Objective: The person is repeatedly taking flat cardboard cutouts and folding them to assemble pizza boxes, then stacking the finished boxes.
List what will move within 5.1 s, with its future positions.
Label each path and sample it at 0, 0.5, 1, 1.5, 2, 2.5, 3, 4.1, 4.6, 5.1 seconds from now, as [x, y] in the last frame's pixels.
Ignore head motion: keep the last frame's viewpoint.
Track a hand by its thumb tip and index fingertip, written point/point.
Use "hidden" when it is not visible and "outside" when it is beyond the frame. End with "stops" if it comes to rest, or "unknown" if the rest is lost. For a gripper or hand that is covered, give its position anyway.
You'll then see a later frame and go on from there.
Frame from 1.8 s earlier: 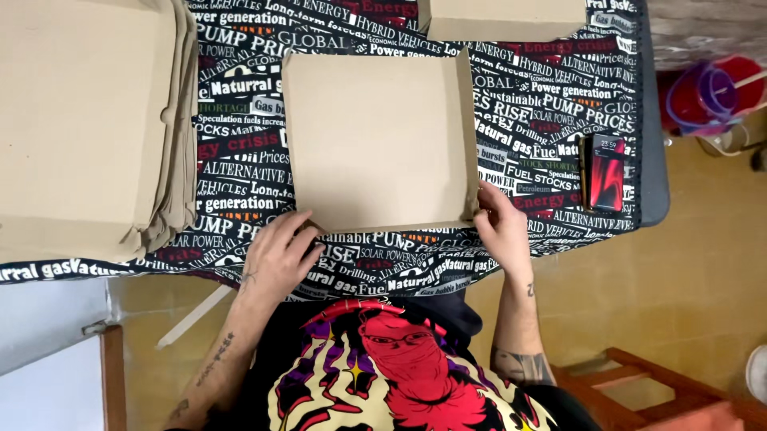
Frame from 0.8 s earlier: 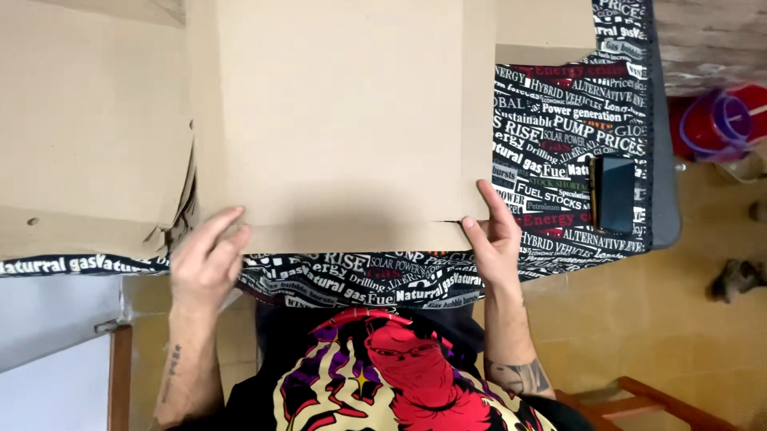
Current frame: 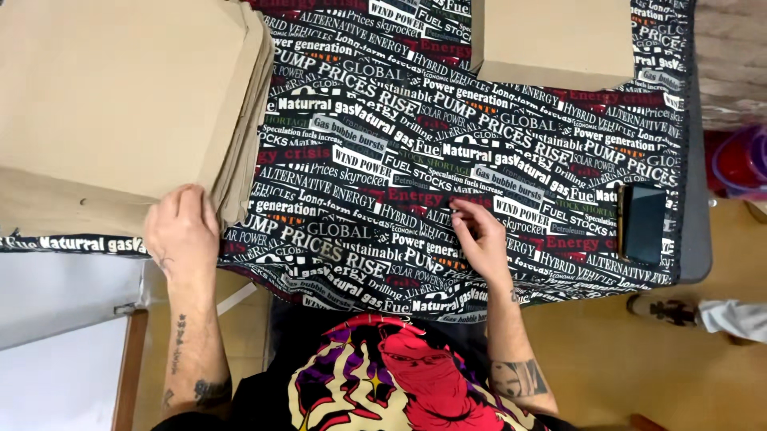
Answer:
brown cardboard pizza box half: [120, 102] [140, 102] stops
plain cardboard pizza box lid: [554, 38] [554, 38] [578, 27] [584, 10] [549, 73] [470, 135] [425, 123] [264, 71] [394, 197] [374, 213]
left hand: [211, 188]/[197, 188] [392, 135]/[387, 112] [501, 78]/[527, 31] [501, 24]/[537, 19] [452, 139]/[488, 114] [384, 193]/[395, 181] [332, 153]/[347, 133] [199, 150]/[182, 170] [273, 231]/[278, 216] [279, 233]/[285, 212]
right hand: [456, 218]/[454, 200] [457, 217]/[456, 200] [461, 216]/[460, 202] [468, 212]/[466, 198] [530, 191]/[517, 175] [549, 205]/[529, 188] [523, 215]/[515, 189] [563, 183]/[598, 166] [539, 162]/[531, 144] [506, 155]/[492, 151]

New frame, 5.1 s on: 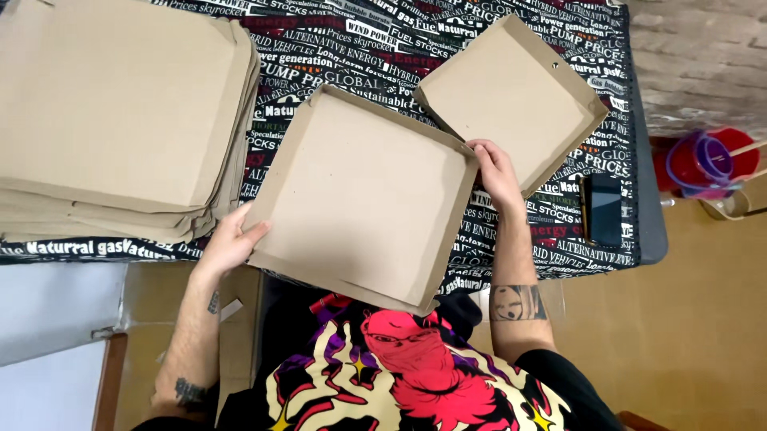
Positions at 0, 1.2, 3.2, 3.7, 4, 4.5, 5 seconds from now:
plain cardboard pizza box lid: [363, 198] [363, 183] [175, 125] stops
cardboard pizza box base with round hole: [512, 103] [512, 103] [447, 96] [400, 108] [405, 107] [399, 110] [379, 144]
left hand: [273, 222]/[279, 203] [276, 104]/[279, 93] [71, 175]/[56, 192] [331, 185]/[339, 172] [342, 181]/[343, 167] [334, 177]/[325, 176] [309, 226]/[304, 202]
right hand: [479, 146]/[466, 143] [451, 112]/[444, 109] [410, 146]/[403, 144] [477, 179]/[483, 164] [485, 174]/[484, 170] [490, 181]/[483, 175] [475, 228]/[471, 232]

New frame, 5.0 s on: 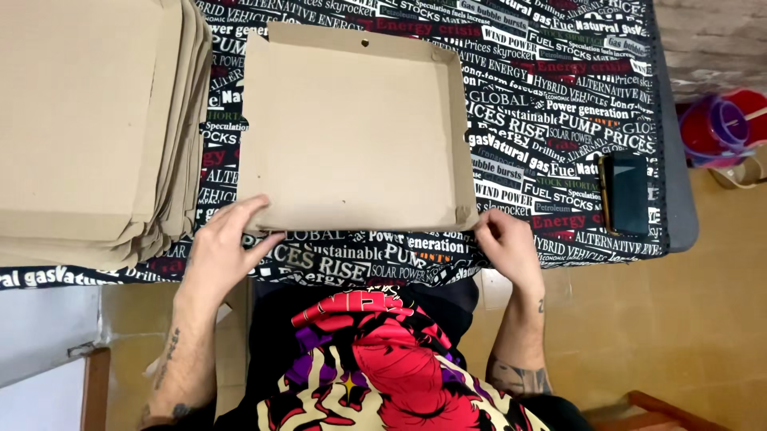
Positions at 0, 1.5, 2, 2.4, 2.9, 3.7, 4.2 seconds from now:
cardboard pizza box base with round hole: [356, 132] [327, 123] outside outside [24, 120] stops
left hand: [278, 238]/[268, 210] [241, 236]/[259, 235] [58, 203]/[50, 200] [151, 201]/[128, 207] [106, 226]/[94, 227] [291, 165]/[270, 143] [355, 75]/[314, 17]
right hand: [479, 227]/[475, 231] [506, 71]/[496, 69] [482, 87]/[476, 80] [473, 92]/[471, 84] [607, 168]/[661, 158] [507, 148]/[546, 110] [409, 79]/[441, 34]

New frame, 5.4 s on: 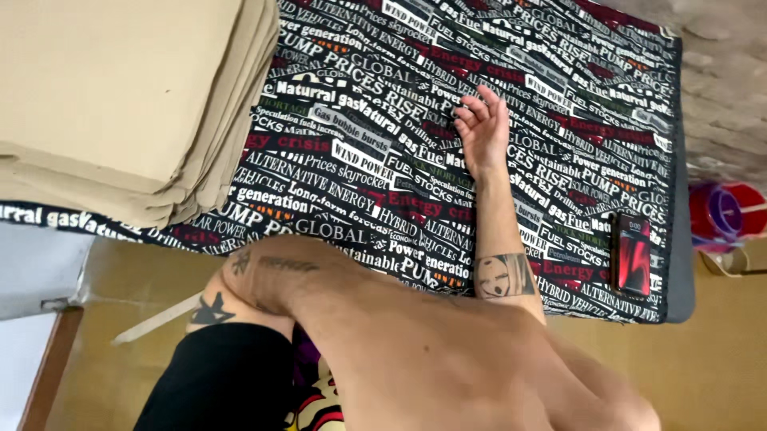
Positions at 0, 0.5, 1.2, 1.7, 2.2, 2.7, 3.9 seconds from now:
cardboard pizza box base with round hole: [108, 78] [108, 78] [148, 71] [158, 61] [407, 50] [451, 48] [438, 31]
right hand: [500, 94]/[472, 84] [500, 97]/[477, 86] [485, 100]/[477, 88] [482, 103]/[477, 92] [500, 112]/[543, 93] [440, 111]/[448, 112] [551, 109]/[547, 111]

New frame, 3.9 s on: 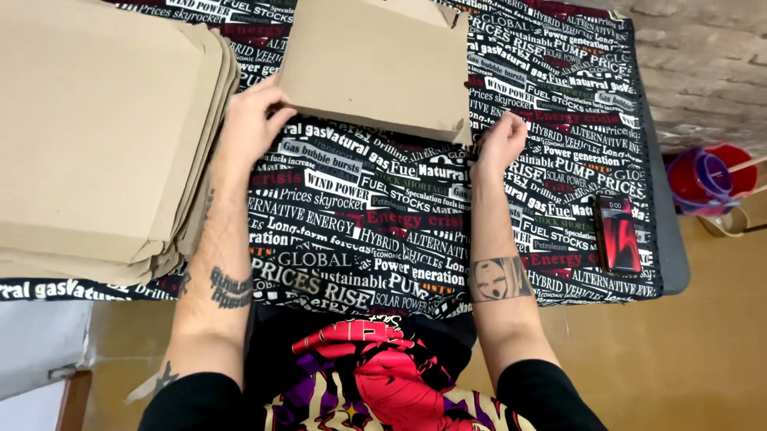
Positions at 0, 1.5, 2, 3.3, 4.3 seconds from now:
plain cardboard pizza box lid: hidden hidden hidden [49, 123] [315, 107]
cardboard pizza box base with round hole: [378, 62] [401, 102] [453, 74] [532, 71] [528, 71]
left hand: [293, 114]/[292, 105] [295, 127]/[297, 115] [380, 138]/[380, 135] [161, 185]/[164, 178] [310, 229]/[307, 220]
right hand: [507, 112]/[504, 114] [551, 116]/[538, 110] [487, 105]/[480, 107] [467, 122]/[473, 104] [474, 111]/[463, 91]

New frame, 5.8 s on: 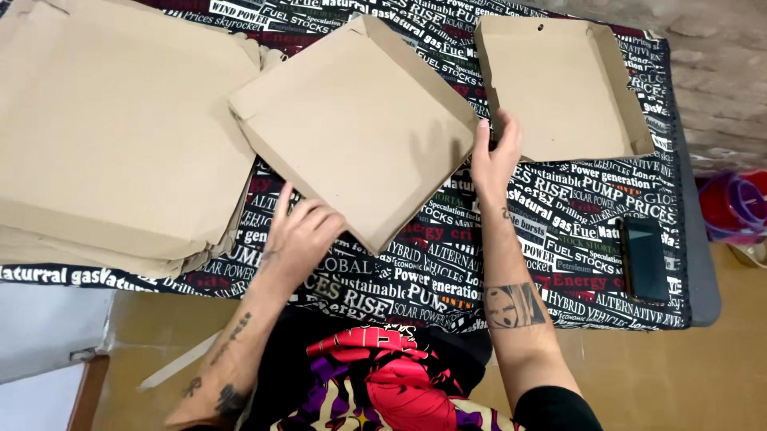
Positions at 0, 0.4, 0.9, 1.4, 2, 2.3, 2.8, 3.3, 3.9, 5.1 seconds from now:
plain cardboard pizza box lid: [357, 132] [376, 142] [389, 147] [403, 157] [416, 157] [409, 170] [438, 203] [438, 202] [429, 204] [415, 147]
cardboard pizza box base with round hole: [561, 89] [561, 89] [561, 89] [561, 89] [561, 89] [561, 89] [561, 89] [561, 89] [561, 89] [646, 127]
left hand: [349, 227]/[342, 222] [409, 245]/[408, 239] [284, 211]/[287, 209] [327, 238]/[328, 237] [346, 248]/[350, 244] [352, 272]/[353, 247] [301, 213]/[311, 196] [328, 218]/[327, 210] [328, 240]/[323, 237] [336, 231]/[325, 232]
right hand: [481, 123]/[495, 112] [422, 252]/[420, 220] [463, 251]/[451, 240] [468, 253]/[458, 242] [462, 256]/[444, 248] [471, 259]/[450, 258] [493, 272]/[499, 250] [443, 313]/[439, 303] [560, 217]/[551, 231] [618, 210]/[651, 193]

